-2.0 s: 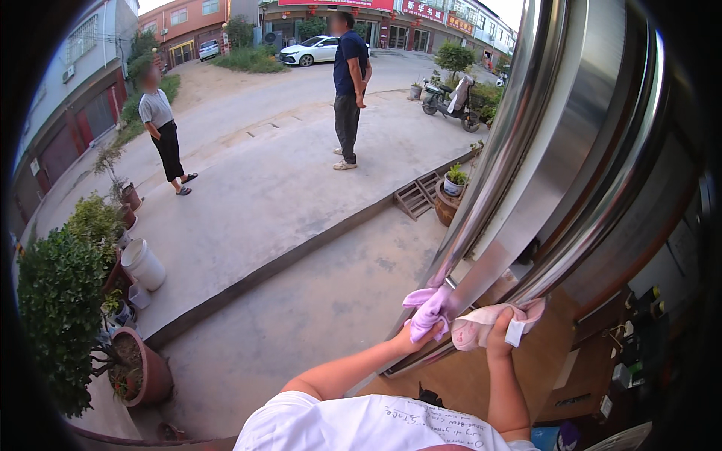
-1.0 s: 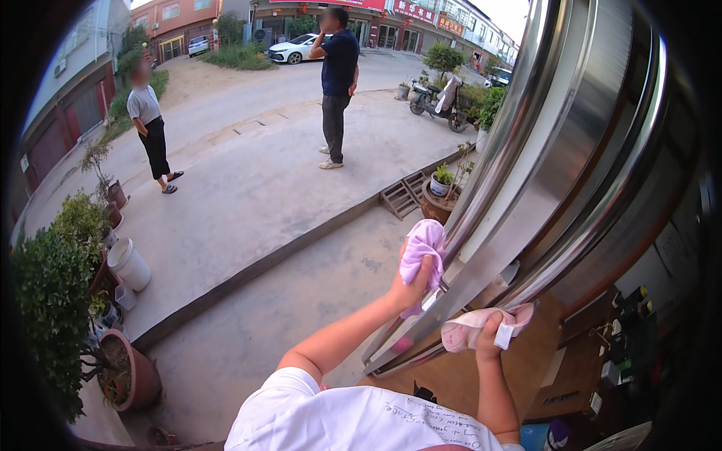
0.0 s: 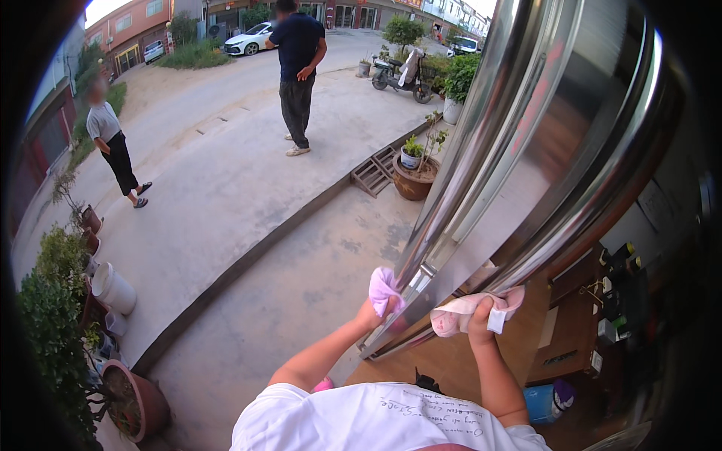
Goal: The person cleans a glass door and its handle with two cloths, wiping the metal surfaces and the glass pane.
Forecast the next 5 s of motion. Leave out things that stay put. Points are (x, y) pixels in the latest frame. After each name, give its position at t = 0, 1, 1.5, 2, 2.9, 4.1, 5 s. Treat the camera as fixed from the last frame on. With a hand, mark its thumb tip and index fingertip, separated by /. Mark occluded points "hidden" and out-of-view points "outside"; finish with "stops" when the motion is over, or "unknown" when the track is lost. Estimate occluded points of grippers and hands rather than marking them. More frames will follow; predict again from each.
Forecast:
purple cloth: (385, 290) (411, 231) (578, 162) (485, 264) (518, 235) (463, 276) (449, 257)
pale pink cloth with white label: (472, 313) (470, 309) (467, 310) (461, 316) (461, 315) hidden (463, 325)
glass door with steel frame and handles: (519, 186) (497, 192) (464, 251) (509, 163) (525, 152) (531, 170) (523, 172)
left hand: (397, 299)/(394, 289) (434, 231)/(432, 231) (572, 188)/(591, 154) (486, 279)/(507, 252) (513, 270)/(537, 227) (481, 278)/(485, 244) (479, 268)/(478, 237)
right hand: (484, 298)/(510, 280) (475, 290)/(489, 285) (468, 296)/(473, 291) (466, 292)/(489, 280) (467, 302)/(492, 279) (463, 304)/(470, 291) (471, 304)/(487, 291)

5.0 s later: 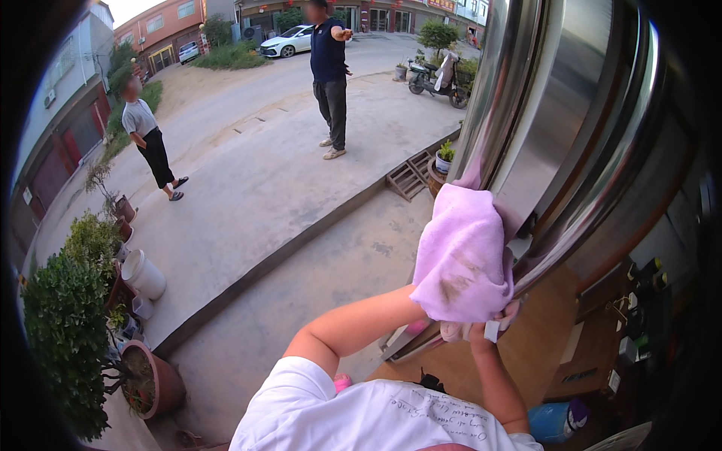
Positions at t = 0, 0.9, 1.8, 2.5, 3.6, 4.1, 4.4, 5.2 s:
purple cloth: (463, 257) (498, 236) (442, 257) (416, 245) (453, 274) (450, 289) (437, 310) (450, 178)
pale pink cloth with white label: (474, 328) (482, 314) (528, 277) (500, 261) (521, 287) (520, 289) (505, 296) (504, 297)
glass door with steel frame and handles: (541, 175) (470, 221) (517, 190) (529, 187) (533, 184) (533, 186) stops
left hand: (492, 271)/(492, 239) (513, 247)/(510, 214) (478, 259)/(478, 232) (465, 249)/(466, 228) (484, 283)/(483, 254) (480, 289)/(475, 274) (460, 291)/(455, 283) (495, 191)/(487, 178)
right hand: (484, 308)/(502, 295) (510, 291)/(511, 286) (507, 253)/(524, 249) (495, 242)/(508, 245) (515, 271)/(539, 246) (517, 270)/(542, 252) (515, 270)/(532, 259) (516, 272)/(540, 257)

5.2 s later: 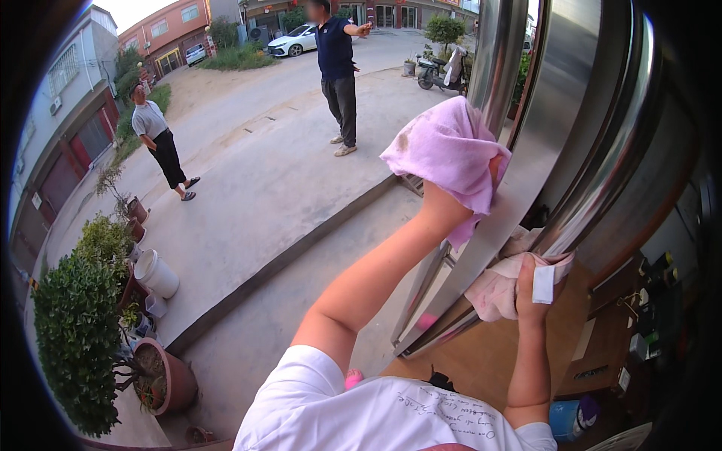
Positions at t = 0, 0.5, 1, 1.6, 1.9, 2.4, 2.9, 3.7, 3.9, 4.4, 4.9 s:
purple cloth: (449, 156) (421, 243) (434, 196) (467, 58) (459, 109) (432, 204) (407, 284) (423, 252) (422, 257) (413, 282) (406, 300)
pale pink cloth with white label: (510, 285) (513, 288) (508, 283) (510, 286) (508, 287) (510, 288) (512, 294) (512, 292) (512, 295) stops
glass door with steel frame and handles: (541, 169) (537, 173) (538, 170) (539, 176) (537, 173) (532, 173) (544, 176) (543, 171) (539, 175) (548, 188) (555, 194)
left hand: (497, 168)/(488, 155) (453, 253)/(451, 230) (473, 206)/(468, 189) (511, 74)/(509, 42) (505, 106)/(501, 110) (455, 201)/(462, 189) (427, 287)/(425, 268) (462, 248)/(450, 241) (459, 249)/(450, 249) (445, 279)/(438, 271) (431, 302)/(426, 294)
right hand: (522, 258)/(548, 242) (530, 265)/(548, 250) (517, 256)/(542, 242) (518, 260)/(542, 250) (517, 263)/(545, 251) (524, 264)/(538, 246) (528, 271)/(547, 250) (526, 270)/(551, 249) (529, 274)/(558, 253) (536, 283)/(567, 264) (535, 281)/(575, 259)

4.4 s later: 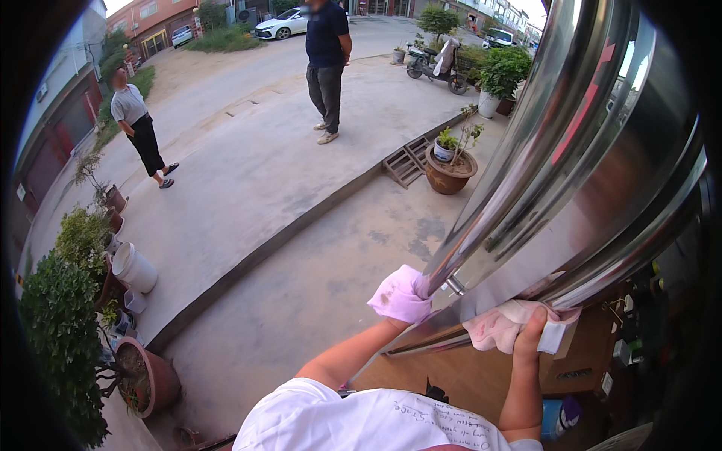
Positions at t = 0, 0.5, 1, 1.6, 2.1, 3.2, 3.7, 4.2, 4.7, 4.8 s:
purple cloth: (402, 294) (393, 308) (426, 275) (430, 226) (405, 229) (506, 168) (529, 102) (504, 143) (663, 161) (657, 170)
pale pink cloth with white label: (514, 327) (516, 326) (511, 316) (510, 316) (508, 317) (505, 316) (503, 318) (504, 313) (497, 317) (497, 320)
glass door with steel frame and handles: (558, 209) (568, 218) (559, 193) (553, 193) (548, 191) (550, 190) (535, 190) (539, 182) (515, 224) (515, 229)
left hand: (436, 291)/(430, 283) (419, 310)/(413, 301) (465, 280)/(455, 273) (475, 228)/(468, 217) (390, 215)/(404, 189) (518, 193)/(487, 122) (555, 127)/(524, 64) (504, 165)/(485, 94) unknown
right hand: (538, 311)/(570, 289) (540, 312)/(580, 287) (530, 295)/(558, 273) (520, 292)/(549, 278) (516, 292)/(546, 277) (513, 293)/(540, 284) (510, 296)/(540, 284) (511, 292)/(538, 276) (500, 300)/(528, 280) (501, 302)/(527, 283)

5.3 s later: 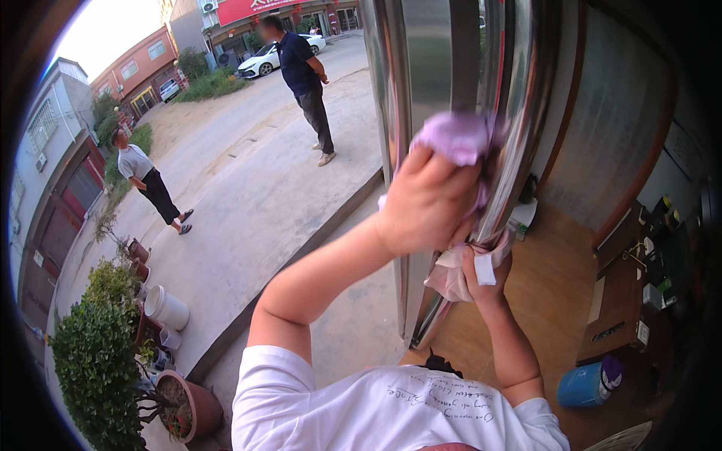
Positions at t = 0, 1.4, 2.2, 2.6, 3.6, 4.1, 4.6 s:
purple cloth: (457, 141) (423, 239) (422, 242) (413, 266) (407, 253) (399, 258) (435, 277)
pale pink cloth with white label: (465, 271) (470, 280) (469, 284) (467, 290) (460, 293) (460, 293) (481, 287)
glass door with steel frame and handles: (457, 96) (478, 150) (482, 143) (487, 145) (492, 184) (482, 175) (474, 181)
left hand: (468, 215)/(473, 187) (447, 272)/(418, 237) (434, 276)/(422, 247) (408, 283)/(400, 260) (413, 255)/(401, 229) (403, 265)/(400, 247) (441, 306)/(447, 288)
right hand: (461, 249)/(482, 231) (465, 263)/(489, 236) (473, 266)/(497, 240) (472, 273)/(496, 247) (466, 283)/(493, 253) (471, 281)/(480, 265) (468, 278)/(468, 274)

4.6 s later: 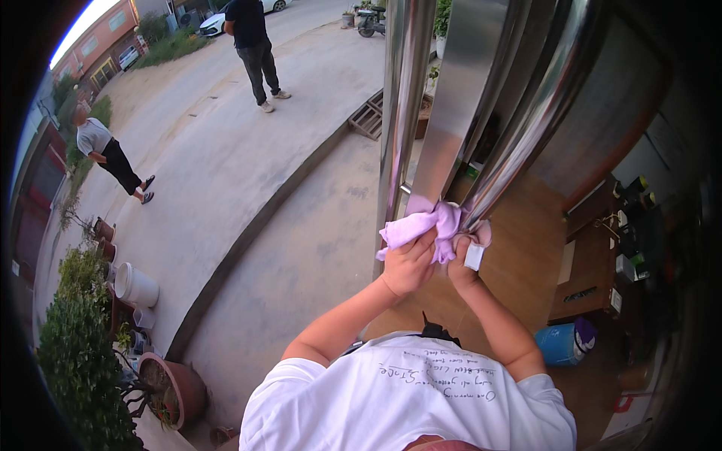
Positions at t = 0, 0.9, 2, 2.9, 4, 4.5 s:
purple cloth: (422, 229) (377, 208) (416, 246) (419, 240) (414, 243) (413, 244)
pale pink cloth with white label: (474, 241) (452, 251) (454, 261) (458, 260) (457, 245) (457, 241)
glass door with steel frame and handles: (468, 130) (468, 123) (476, 129) (494, 120) (465, 99) (453, 93)
left hand: (428, 261)/(436, 241) (391, 230)/(379, 200) (426, 252)/(408, 227) (433, 247)/(412, 225) (425, 244)/(404, 221) (424, 240)/(404, 217)
right hand: (461, 232)/(459, 228) (451, 241)/(461, 234) (440, 256)/(457, 227) (440, 253)/(459, 235) (436, 255)/(441, 232) (443, 251)/(447, 232)

